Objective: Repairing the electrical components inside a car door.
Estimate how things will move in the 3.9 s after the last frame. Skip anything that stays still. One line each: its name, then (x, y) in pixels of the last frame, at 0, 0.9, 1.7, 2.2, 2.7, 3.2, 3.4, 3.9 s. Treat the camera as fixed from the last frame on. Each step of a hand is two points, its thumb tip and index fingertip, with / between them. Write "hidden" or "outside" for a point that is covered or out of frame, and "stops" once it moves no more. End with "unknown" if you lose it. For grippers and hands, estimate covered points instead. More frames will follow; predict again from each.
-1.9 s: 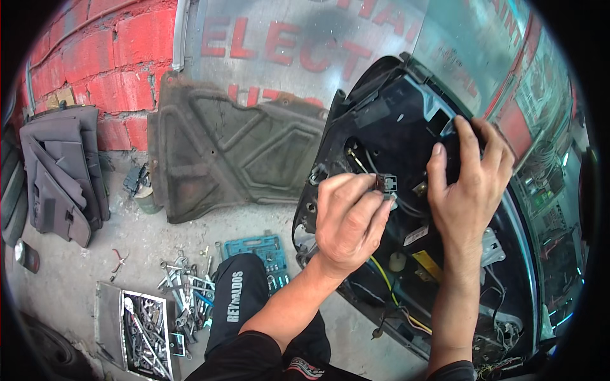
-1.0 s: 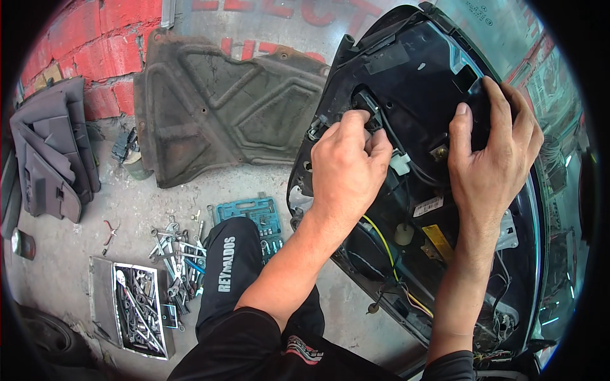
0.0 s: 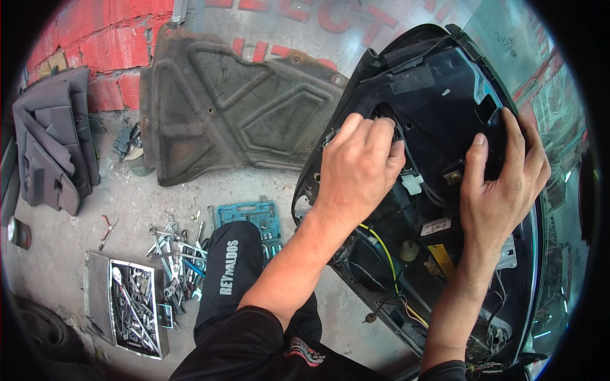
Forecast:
black plastic connector on a cable: (393, 127) (392, 121) (384, 119) (383, 118) (387, 120) (389, 125) (386, 126) (387, 130)
left hand: (393, 144)/(391, 129) (394, 139)/(393, 118) (391, 128)/(373, 102) (391, 125)/(366, 77) (392, 131)/(367, 75) (376, 138)/(372, 74) (363, 124)/(369, 74) (360, 104)/(376, 76)
right hand: (487, 140)/(507, 108) (485, 140)/(504, 107) (486, 141)/(504, 106) (483, 140)/(504, 106) (481, 139)/(506, 106) (363, 160)/(392, 139) (369, 144)/(392, 131) (389, 128)/(381, 128)

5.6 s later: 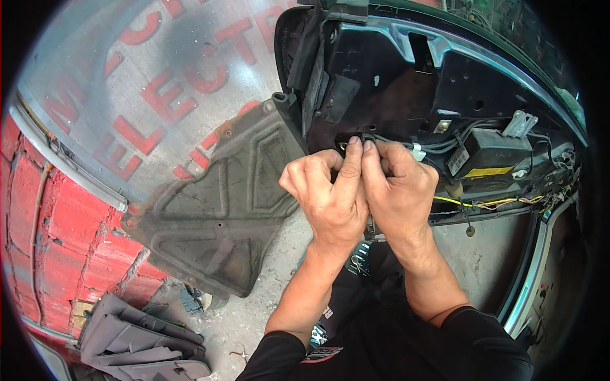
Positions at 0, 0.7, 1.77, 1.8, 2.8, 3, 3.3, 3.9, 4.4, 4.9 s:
black plastic connector on a cable: (362, 140) (352, 141) (349, 138) (349, 137) (357, 139) (358, 140) (369, 145) (342, 158) (349, 164) (351, 173)
left hand: (355, 163)/(358, 140) (330, 143)/(305, 115) (328, 144)/(302, 113) (329, 144)/(303, 113) (322, 158)/(297, 131) (322, 162)/(296, 137) (329, 176)/(314, 154) (355, 179)/(326, 164) (349, 191)/(336, 173) (352, 192)/(342, 173)
right hand: (367, 148)/(369, 148) (354, 138)/(334, 144) (348, 139)/(334, 149) (348, 140)/(334, 149) (356, 144)/(338, 137) (357, 148)/(347, 134) (365, 157)/(362, 142) (355, 190)/(361, 164) (373, 205)/(375, 161) (376, 188)/(379, 170)

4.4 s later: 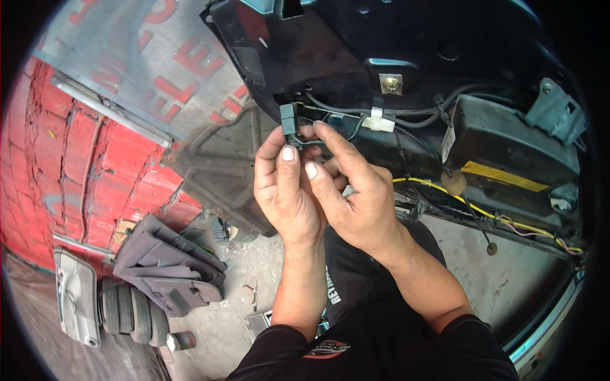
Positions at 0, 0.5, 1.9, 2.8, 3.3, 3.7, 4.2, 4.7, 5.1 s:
black plastic connector on a cable: (290, 123) (292, 132) (288, 122) (306, 107) (309, 103) (315, 95) (306, 95) (306, 94) (307, 89)
left hand: (287, 151)/(282, 131) (296, 152)/(292, 132) (293, 157)/(280, 130) (316, 128)/(298, 111) (320, 112)/(301, 99) (321, 116)/(299, 100) (324, 128)/(301, 109) (329, 132)/(303, 109) (321, 113)/(297, 101)
right hand: (314, 169)/(319, 123) (321, 152)/(322, 133) (316, 147)/(318, 131) (333, 173)/(337, 119) (348, 161)/(345, 116) (352, 164)/(346, 106) (352, 168)/(348, 105) (352, 168)/(351, 103) (355, 152)/(358, 97)

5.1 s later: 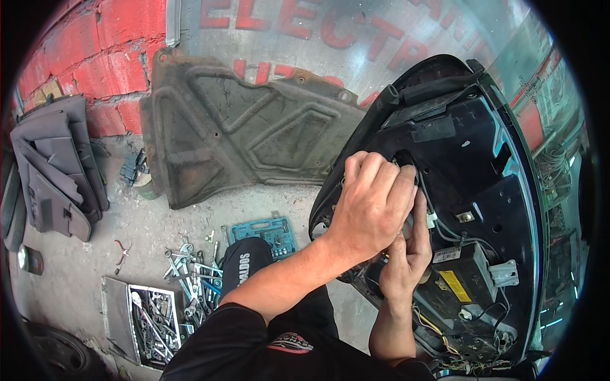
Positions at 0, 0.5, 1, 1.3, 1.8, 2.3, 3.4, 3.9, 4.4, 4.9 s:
left hand: (408, 189)/(410, 171) (384, 156)/(381, 121) (325, 193)/(328, 169) (350, 220)/(354, 175) (366, 163)/(365, 116) (385, 147)/(393, 112) (383, 136)/(393, 118) (381, 137)/(380, 126) (380, 142)/(374, 134) (379, 140)/(373, 132)
right hand: (394, 226)/(419, 192) (396, 192)/(399, 166) (408, 178)/(395, 157) (412, 182)/(398, 160) (410, 174)/(399, 158) (408, 165)/(393, 160) (395, 158)/(383, 168) (399, 158)/(383, 155) (406, 167)/(392, 150) (403, 164)/(386, 153)

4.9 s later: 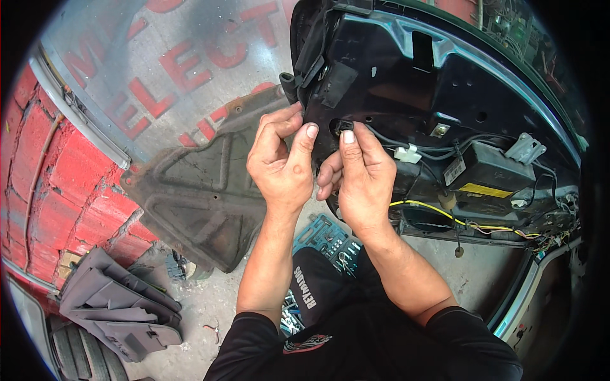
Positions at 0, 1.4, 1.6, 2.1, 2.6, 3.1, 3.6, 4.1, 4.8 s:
left hand: (311, 126)/(302, 124) (316, 121)/(308, 115) (324, 124)/(306, 110) (355, 125)/(298, 82) (352, 123)/(310, 84) (356, 120)/(305, 78) (352, 134)/(299, 93) (320, 145)/(282, 127) (347, 123)/(301, 97)
right hand: (346, 130)/(328, 130) (351, 131)/(342, 120) (353, 140)/(354, 121) (471, 125)/(481, 95) (466, 61)/(479, 26) (465, 63)/(478, 29) (373, 184)/(374, 162) (457, 198)/(466, 187) (445, 208)/(452, 201)

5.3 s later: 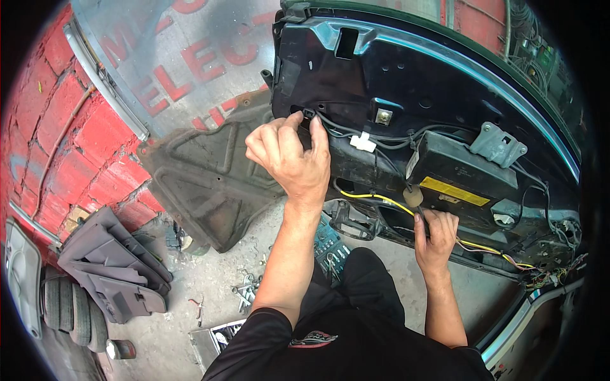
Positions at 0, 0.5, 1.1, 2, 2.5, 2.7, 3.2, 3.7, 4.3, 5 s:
black plastic connector on a cable: (308, 114) (308, 126) (301, 156) (306, 159) (324, 160) (329, 167) (328, 171) (336, 176) (335, 179) (335, 168)
left hand: (317, 122)/(303, 116) (312, 149)/(304, 142) (294, 171)/(288, 161) (312, 186)/(294, 178) (313, 178)/(287, 147) (284, 171)/(280, 133) (272, 144)/(301, 103) (284, 168)/(298, 131) (256, 118)/(286, 100) (315, 174)/(298, 157)
right hand: (418, 216)/(425, 211) (419, 218)/(424, 214) (323, 168)/(327, 144) (325, 171)/(327, 158) (334, 166)/(337, 166) (333, 174)/(339, 170) (336, 173)/(337, 170) (333, 172)/(337, 168) (336, 175)/(337, 170) (330, 184)/(332, 175)

